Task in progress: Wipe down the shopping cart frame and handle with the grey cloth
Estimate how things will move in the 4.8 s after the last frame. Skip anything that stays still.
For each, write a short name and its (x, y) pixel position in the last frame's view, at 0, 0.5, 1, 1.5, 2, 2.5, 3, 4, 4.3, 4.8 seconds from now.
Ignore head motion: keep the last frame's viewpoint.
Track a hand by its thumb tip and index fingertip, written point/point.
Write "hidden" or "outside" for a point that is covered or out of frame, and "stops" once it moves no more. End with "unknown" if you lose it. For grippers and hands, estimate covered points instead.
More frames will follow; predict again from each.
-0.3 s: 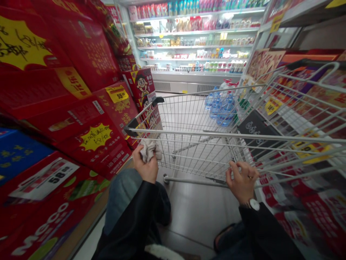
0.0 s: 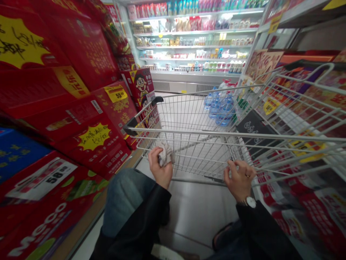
grey cloth: (164, 153) (171, 153) (170, 156) (187, 178) (200, 156) (196, 157) (180, 157) (190, 157) (219, 157) (223, 161)
left hand: (166, 157)/(162, 150) (174, 156)/(169, 149) (172, 156)/(168, 149) (184, 174)/(186, 167) (161, 158)/(161, 146) (157, 153)/(161, 148) (160, 152)/(162, 147) (162, 154)/(163, 148) stops
right hand: (229, 168)/(228, 162) (229, 168)/(228, 162) (230, 170)/(227, 160) (192, 177)/(191, 169) (198, 164)/(201, 151) (195, 162)/(198, 149) (185, 164)/(182, 149) (193, 168)/(189, 151) (215, 165)/(222, 152) (220, 166)/(227, 153)

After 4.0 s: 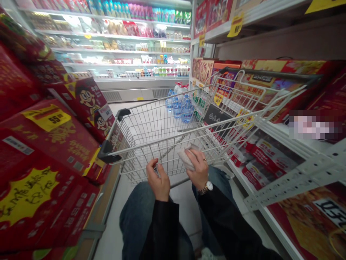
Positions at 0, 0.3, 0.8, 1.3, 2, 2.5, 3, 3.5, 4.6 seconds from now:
grey cloth: (187, 156) (210, 145) (212, 147) (207, 149) (214, 146) (209, 150) (218, 146) (229, 137) (232, 137)
left hand: (159, 166)/(157, 160) (160, 166)/(158, 160) (160, 164)/(157, 159) (163, 164)/(160, 160) (163, 166)/(165, 164) (161, 169)/(164, 166) (160, 174)/(163, 171) stops
right hand: (192, 165)/(186, 151) (208, 153)/(210, 141) (211, 152)/(213, 141) (207, 155)/(209, 144) (213, 151)/(217, 141) (210, 154)/(211, 143) (216, 151)/(219, 140) (223, 142)/(231, 132) (227, 141)/(235, 131)

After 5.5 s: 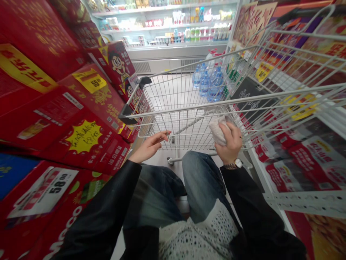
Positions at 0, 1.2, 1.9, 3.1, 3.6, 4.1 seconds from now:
grey cloth: (220, 131) (229, 132) (234, 129) (241, 124) (246, 123) (252, 121)
right hand: (220, 140)/(220, 127) (229, 136)/(235, 124) (231, 134)/(240, 123) (234, 129)/(245, 119) (237, 128)/(248, 120) (241, 127)/(252, 116)

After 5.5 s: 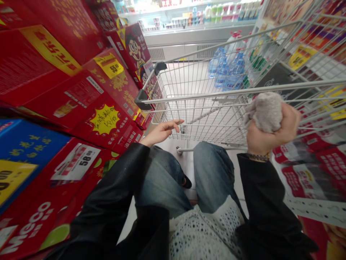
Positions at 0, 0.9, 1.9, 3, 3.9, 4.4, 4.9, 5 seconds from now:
grey cloth: (266, 112) (266, 106) (258, 105) (235, 109) (171, 111) (158, 112) (177, 113) (192, 110)
left hand: (171, 134)/(178, 133) (171, 134)/(177, 134) (170, 136)/(178, 134) (182, 137)/(188, 133) unknown
right hand: (256, 116)/(274, 103) (255, 112)/(275, 97) (247, 111)/(264, 96) (229, 114)/(240, 99) (179, 120)/(173, 103) (168, 120)/(158, 105) (180, 118)/(177, 107) (190, 116)/(189, 104)

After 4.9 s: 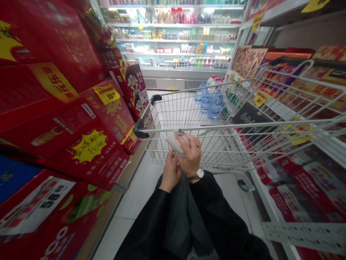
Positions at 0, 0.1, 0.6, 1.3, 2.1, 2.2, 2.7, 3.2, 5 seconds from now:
grey cloth: (176, 142) (190, 140) (162, 141) (168, 141) (185, 141) (198, 140) (213, 133) (156, 130) (154, 130)
left hand: (179, 165)/(183, 159) (175, 163)/(180, 159) (158, 160)/(157, 147) (158, 162)/(158, 149) (159, 161)/(158, 148) (159, 161)/(159, 148) (163, 160)/(159, 148) stops
right hand: (179, 147)/(177, 137) (188, 145)/(187, 135) (170, 147)/(162, 136) (171, 148)/(165, 136) (191, 147)/(188, 135) (199, 145)/(199, 132) (214, 138)/(216, 121) (164, 137)/(160, 128) (159, 140)/(151, 129)

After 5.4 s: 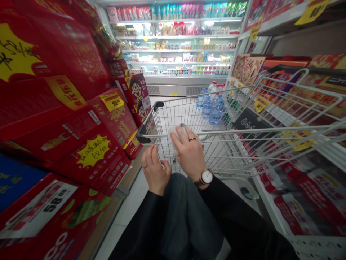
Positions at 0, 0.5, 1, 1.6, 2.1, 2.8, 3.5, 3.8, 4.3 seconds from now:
grey cloth: (181, 134) (211, 132) (186, 137) (195, 134) (184, 134) (225, 133) (253, 131) (206, 136) (275, 129)
left hand: (163, 160)/(156, 144) (171, 148)/(171, 130) (169, 146)/(168, 129) (166, 145)/(166, 129) (167, 146)/(164, 129) (171, 150)/(169, 132) stops
right hand: (182, 147)/(172, 131) (211, 139)/(205, 125) (192, 144)/(183, 129) (197, 141)/(191, 127) (186, 144)/(179, 128) (225, 137)/(221, 125) (253, 135)/(249, 122) (210, 143)/(201, 129) (274, 133)/(270, 119)

